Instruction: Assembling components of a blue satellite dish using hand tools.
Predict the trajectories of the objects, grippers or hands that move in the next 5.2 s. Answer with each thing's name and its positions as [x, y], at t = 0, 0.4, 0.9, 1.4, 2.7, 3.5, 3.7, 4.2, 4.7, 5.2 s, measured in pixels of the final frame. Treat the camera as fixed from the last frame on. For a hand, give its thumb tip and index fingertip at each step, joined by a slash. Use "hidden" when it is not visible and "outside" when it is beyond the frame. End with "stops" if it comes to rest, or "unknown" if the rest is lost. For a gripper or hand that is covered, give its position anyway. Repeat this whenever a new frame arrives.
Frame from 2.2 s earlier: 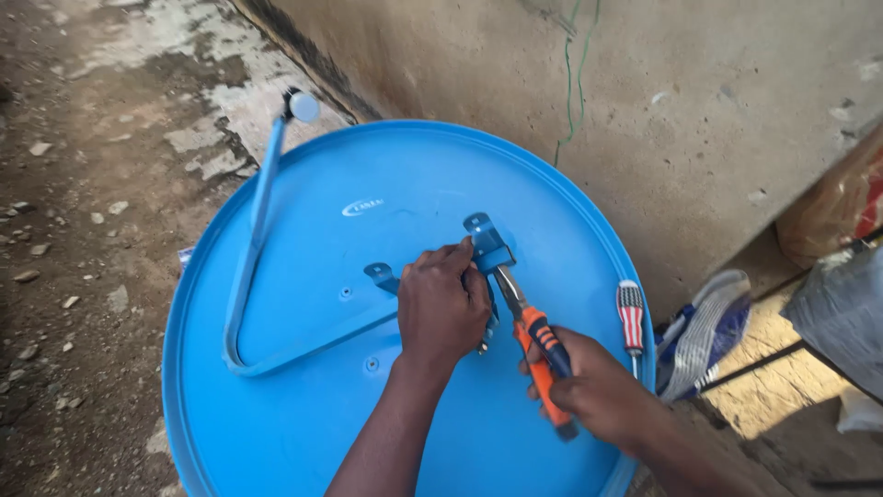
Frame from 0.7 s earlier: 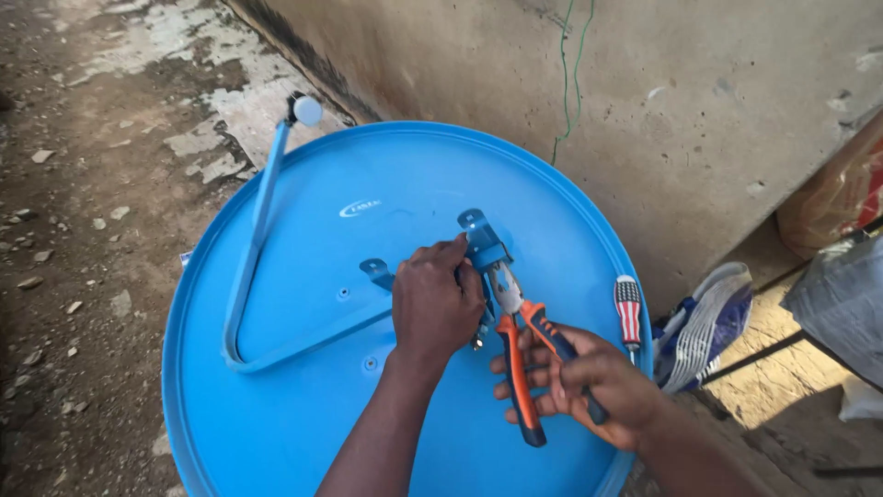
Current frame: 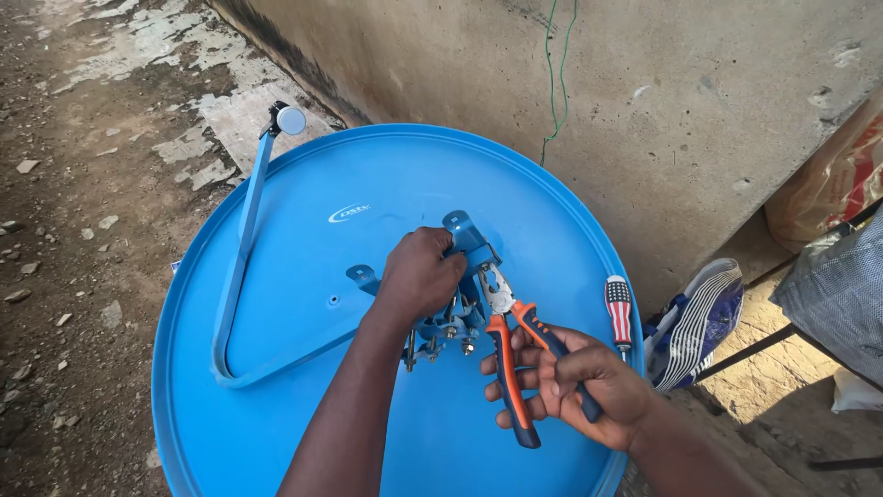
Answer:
orange-handled pliers: [517, 329] [515, 327] [520, 337] [513, 334] [529, 329] [535, 380] stops
right hand: [554, 385]/[503, 338] [553, 376]/[503, 337] [537, 376]/[510, 341] [547, 378]/[504, 344] [522, 327]/[533, 348] [480, 262]/[466, 280] [478, 265]/[470, 276] [466, 265]/[469, 275] [469, 256]/[469, 278] [462, 265]/[474, 276]

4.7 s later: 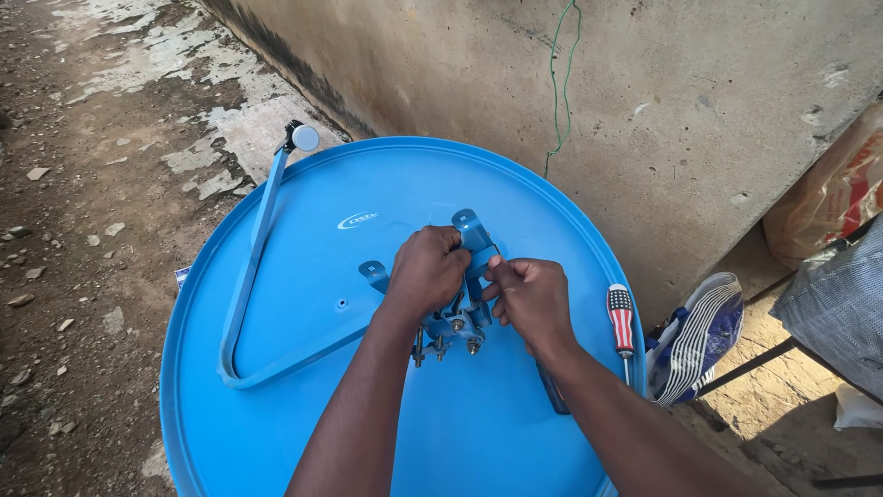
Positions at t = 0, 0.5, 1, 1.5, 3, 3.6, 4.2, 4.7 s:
blue feed arm with mounting bracket: [366, 326] [366, 325] [364, 325] [363, 328] [362, 330] [360, 332] [389, 321] [396, 324]
small metal nut: [493, 265] [488, 268] [488, 264] [484, 269] [484, 270] [484, 272] [518, 321] [504, 317]
left hand: [462, 257]/[460, 271] [463, 256]/[458, 270] [460, 256]/[456, 271] [459, 257]/[457, 272] [455, 257]/[451, 274] [453, 258]/[448, 273] [444, 248]/[456, 252] [439, 261]/[443, 269]
right hand: [488, 261]/[487, 283] [481, 269]/[492, 281] [483, 264]/[488, 281] [477, 271]/[492, 276] [480, 276]/[492, 279] [480, 279]/[490, 278] [511, 321]/[508, 320] [497, 316]/[494, 315]

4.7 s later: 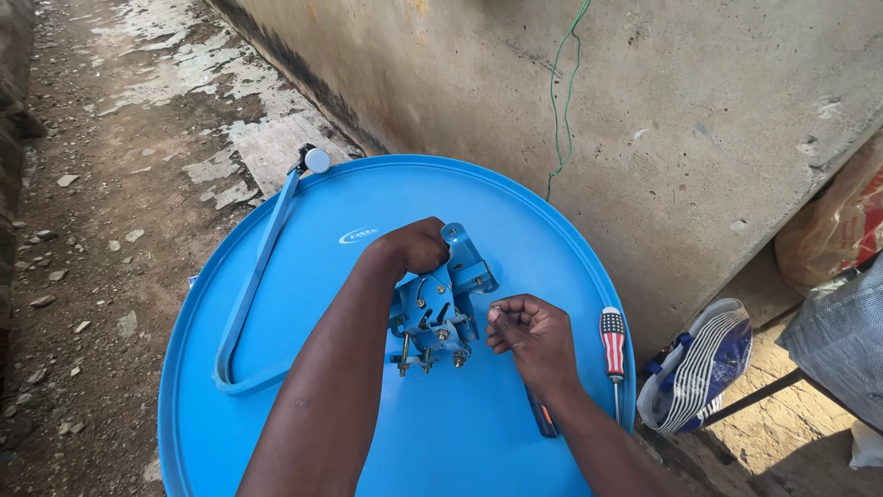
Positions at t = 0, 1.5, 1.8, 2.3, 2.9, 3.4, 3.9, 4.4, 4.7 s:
blue feed arm with mounting bracket: [396, 315] [294, 364] [309, 354] [345, 316] [371, 309] [370, 322] [373, 317] stops
small metal nut: [495, 312] hidden hidden [430, 404] hidden hidden hidden hidden hidden
left hand: [441, 257]/[445, 265] [387, 390]/[325, 352] [355, 431]/[329, 370] [294, 425]/[330, 344] [332, 421]/[287, 380] [370, 452]/[346, 424] [368, 456]/[343, 427] [388, 456]/[345, 422] [387, 458]/[348, 426]
right hand: [490, 313]/[489, 312] [439, 343]/[432, 339] [441, 406]/[434, 394] [434, 406]/[423, 408] [396, 417]/[386, 405] [387, 426]/[387, 415] [378, 430]/[387, 436] [382, 424]/[388, 432] [387, 436]/[386, 436]

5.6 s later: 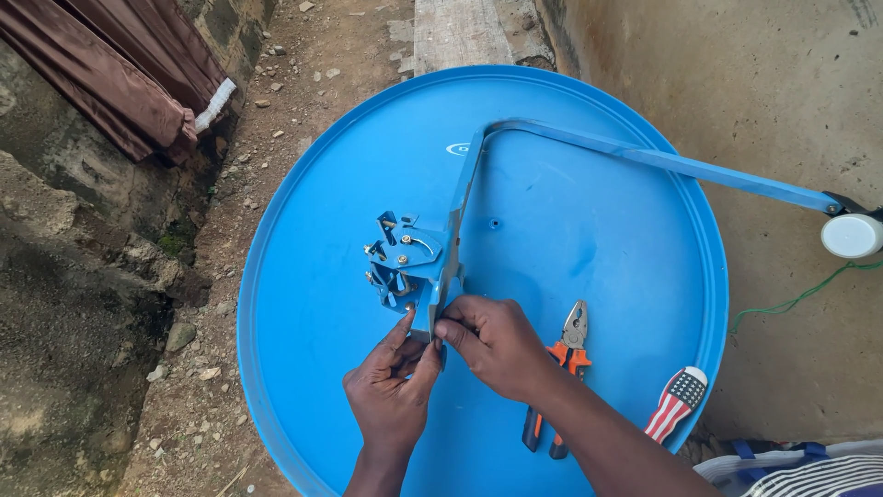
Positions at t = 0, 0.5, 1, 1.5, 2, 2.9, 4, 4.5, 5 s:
small metal bolt: hidden [443, 324] [443, 322] [495, 293] [630, 260] [642, 246] stops
left hand: [434, 347]/[412, 311] [436, 347]/[417, 316] [433, 346]/[413, 316] [439, 346]/[399, 310] [560, 383]/[547, 362] [575, 386]/[564, 371] [430, 230]/[386, 203] [466, 265]/[411, 223] [468, 280]/[420, 254]
right hand: [437, 326]/[443, 336] [448, 334]/[452, 313] [443, 335]/[453, 334] [526, 300]/[505, 309] [600, 283]/[594, 287] [627, 293]/[623, 261] [563, 297]/[579, 303] [495, 194]/[479, 188] [463, 195]/[468, 167]

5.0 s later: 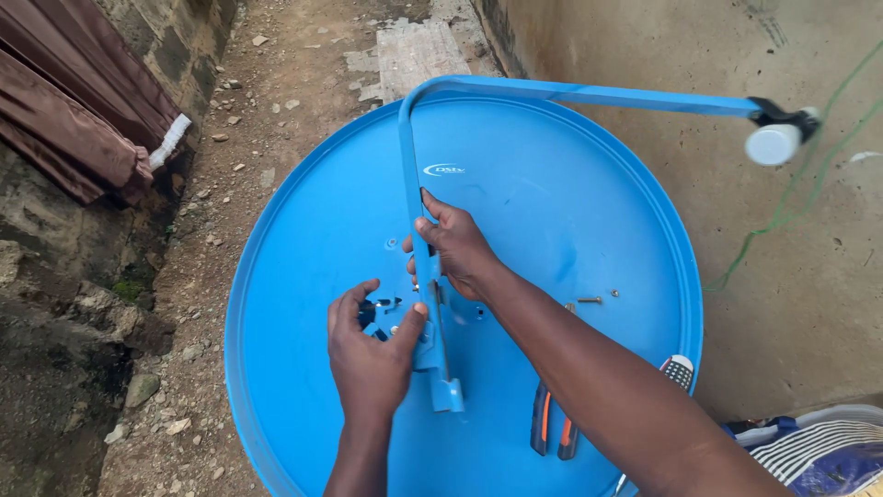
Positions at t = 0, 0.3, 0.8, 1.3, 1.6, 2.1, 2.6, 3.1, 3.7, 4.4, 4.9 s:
orange-handled pliers: [550, 393] [550, 393] [550, 393] [550, 393] [550, 393] [550, 393] [550, 393] [629, 326] [625, 335] [613, 324] [650, 378]
blue feed arm with mounting bracket: [419, 242] [454, 255] [527, 264] [565, 271] [573, 280] [608, 338] [607, 342] [602, 337] [595, 341] [587, 344] [593, 354]
left hand: [429, 310]/[378, 285] [502, 332]/[423, 274] [541, 386]/[526, 331] [544, 359]/[518, 313] [538, 348]/[523, 334] [550, 363]/[542, 352] [533, 380]/[527, 368] [497, 383]/[493, 383] [487, 385]/[483, 387] [531, 439]/[488, 366] [534, 433]/[495, 360]
right hand: [419, 220]/[424, 189] [445, 217]/[440, 185] [525, 236]/[523, 151] [580, 255]/[596, 206] [637, 269]/[636, 237] [735, 349]/[748, 305] [690, 345]/[702, 318] [627, 405]/[664, 377] [656, 409]/[677, 378] [609, 403]/[662, 337] [666, 480]/[674, 371]

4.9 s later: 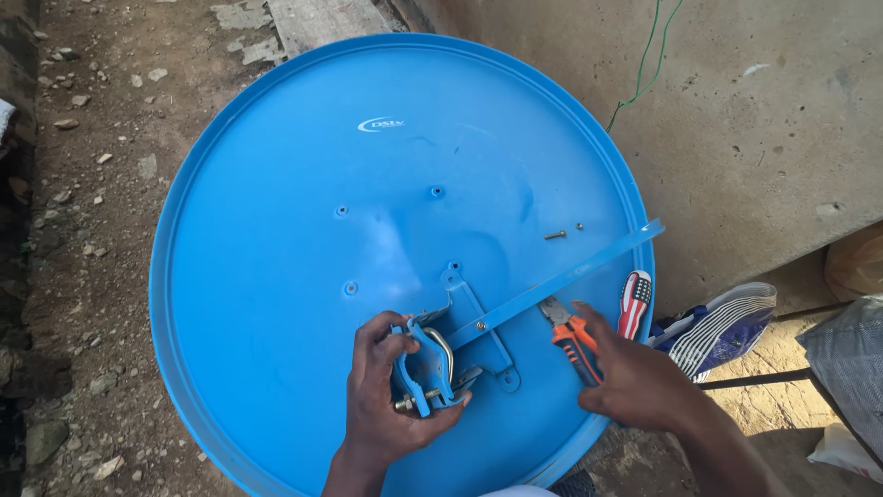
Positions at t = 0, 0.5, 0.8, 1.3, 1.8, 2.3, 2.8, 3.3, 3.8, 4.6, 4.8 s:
orange-handled pliers: [575, 340] [616, 333] [582, 382] [580, 331] [553, 338] [538, 315] [556, 373] [550, 369] [545, 430] [510, 455] [508, 439]
blue feed arm with mounting bracket: [508, 309] [603, 413] [603, 413] [603, 413] [603, 413] [511, 388] [515, 382] [508, 386] [499, 428] [472, 449] [474, 431]
left hand: [461, 396]/[411, 333] [465, 407]/[413, 293] [544, 359]/[576, 308] [529, 329]/[522, 285] [495, 326]/[488, 294] [505, 317]/[497, 285] [494, 290]/[514, 274] [494, 280]/[509, 257] [485, 323]/[498, 302] [483, 327]/[486, 308] [488, 314]/[489, 294]
right hand: [583, 404]/[577, 303] [646, 378]/[592, 312] [607, 322]/[550, 318] [570, 300]/[565, 300] [544, 299]/[534, 263] [505, 267]/[513, 229] [561, 317]/[573, 253] [555, 319]/[560, 211] [568, 368]/[598, 233] [562, 364]/[533, 255] [560, 354]/[553, 238]

